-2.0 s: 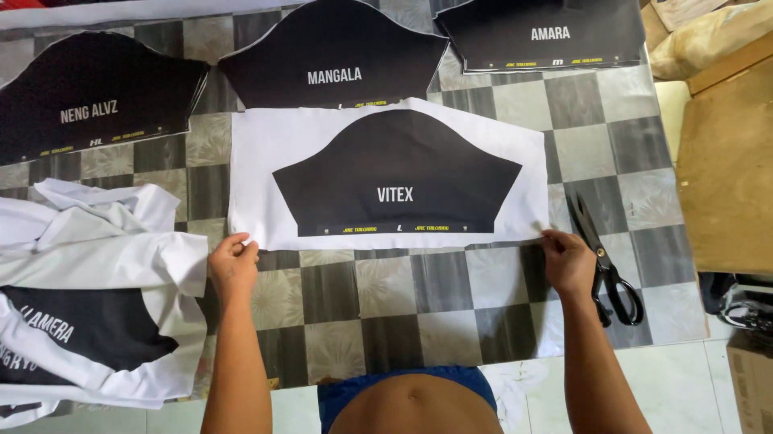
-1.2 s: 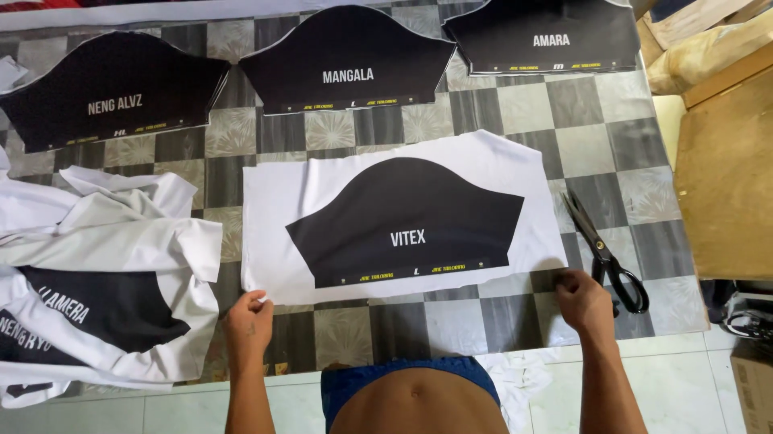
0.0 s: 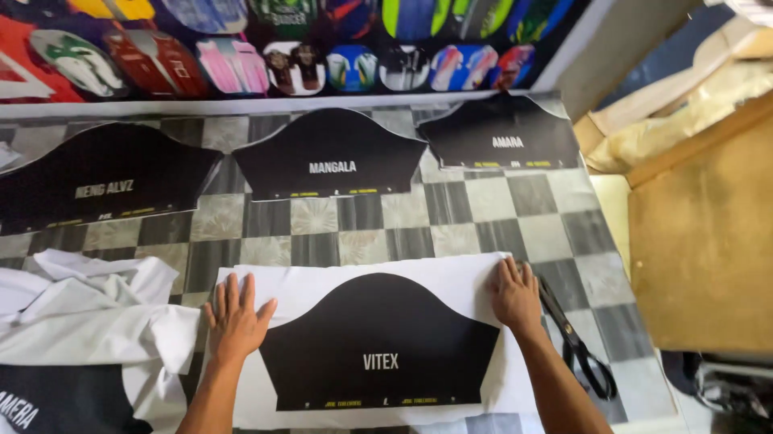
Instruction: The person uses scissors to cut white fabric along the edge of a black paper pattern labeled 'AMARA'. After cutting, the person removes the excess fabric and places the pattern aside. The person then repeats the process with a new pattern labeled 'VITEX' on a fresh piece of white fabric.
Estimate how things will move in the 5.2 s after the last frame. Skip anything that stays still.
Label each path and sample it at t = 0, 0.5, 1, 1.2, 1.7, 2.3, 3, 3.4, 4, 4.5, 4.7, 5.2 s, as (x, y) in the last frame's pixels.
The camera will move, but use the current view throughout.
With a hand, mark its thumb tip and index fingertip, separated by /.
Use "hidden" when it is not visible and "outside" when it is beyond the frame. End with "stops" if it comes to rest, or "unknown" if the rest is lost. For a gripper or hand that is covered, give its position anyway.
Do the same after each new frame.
white fabric with black 51 sleeve print: hidden hidden hidden hidden hidden hidden outside (94, 433) (306, 404) (394, 388) (370, 366) (362, 303)
crumpled white fabric with black LLAMERA print: (79, 368) (79, 368) (79, 368) (64, 374) (49, 379) (61, 366) stops
left hand: (274, 303)/(250, 275) (264, 306)/(237, 281) (148, 376)/(140, 372) (137, 391)/(134, 383) outside/(65, 433) outside outside outside outside (151, 403)/(159, 400) (144, 332)/(150, 335) (131, 327)/(144, 311)
right hand: (489, 285)/(501, 258) (484, 284)/(494, 268) (313, 353)/(315, 344) (203, 332)/(206, 314) outside (153, 356)/(155, 348) outside (309, 408)/(310, 394) (536, 390)/(539, 381) (616, 365)/(619, 359) (590, 342)/(592, 339) (627, 339)/(623, 333)

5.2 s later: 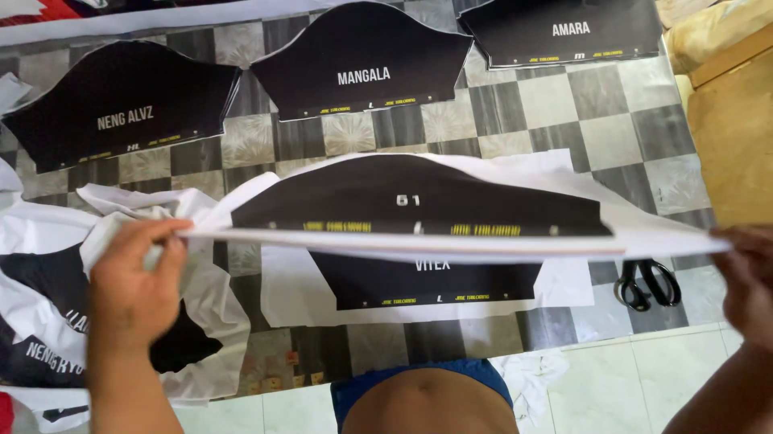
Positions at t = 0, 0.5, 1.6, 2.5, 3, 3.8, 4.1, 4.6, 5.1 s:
white fabric with black 51 sleeve print: (417, 211) (414, 208) (416, 232) (420, 236) (419, 236) (431, 236) (433, 238) stops
left hand: (181, 242)/(191, 226) (296, 265)/(293, 258) (292, 290)/(288, 283) (296, 293)/(296, 287) (297, 296)/(295, 291) (298, 308)/(296, 299) (296, 309)/(296, 298) (295, 314)/(295, 304) (294, 321)/(294, 310)
right hand: (715, 240)/(710, 235) (578, 258)/(580, 248) (581, 288)/(586, 284) (590, 292)/(587, 285) (588, 293)/(588, 284) (589, 292)/(587, 287) (589, 292)/(590, 288) (588, 292)/(583, 288) (588, 287)/(589, 283)

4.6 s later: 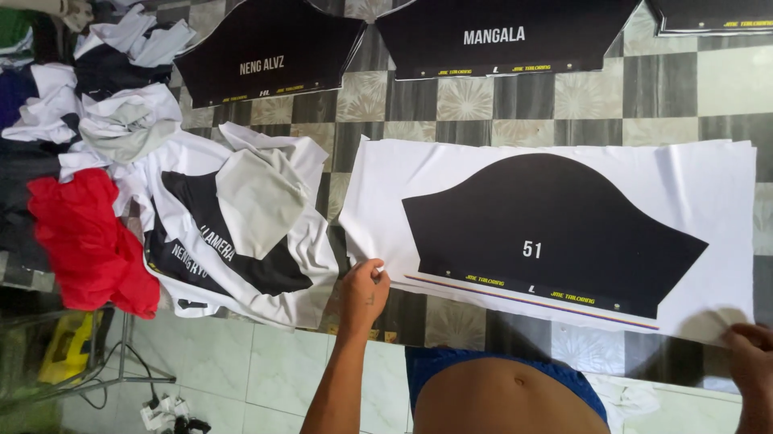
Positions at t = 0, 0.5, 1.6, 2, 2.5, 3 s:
white fabric with black 51 sleeve print: (539, 231) (540, 233) (541, 229) (532, 230) (521, 232) (529, 232)
left hand: (383, 274)/(384, 264) (381, 280)/(383, 269) (395, 271)/(390, 254) (397, 261)/(385, 238) (396, 233)/(384, 212) (419, 171)/(401, 140)
right hand: (728, 332)/(722, 325) (730, 325)/(731, 320) (732, 323)/(735, 314) (733, 326)/(738, 319) (741, 309)/(734, 302) (676, 183)/(719, 157)

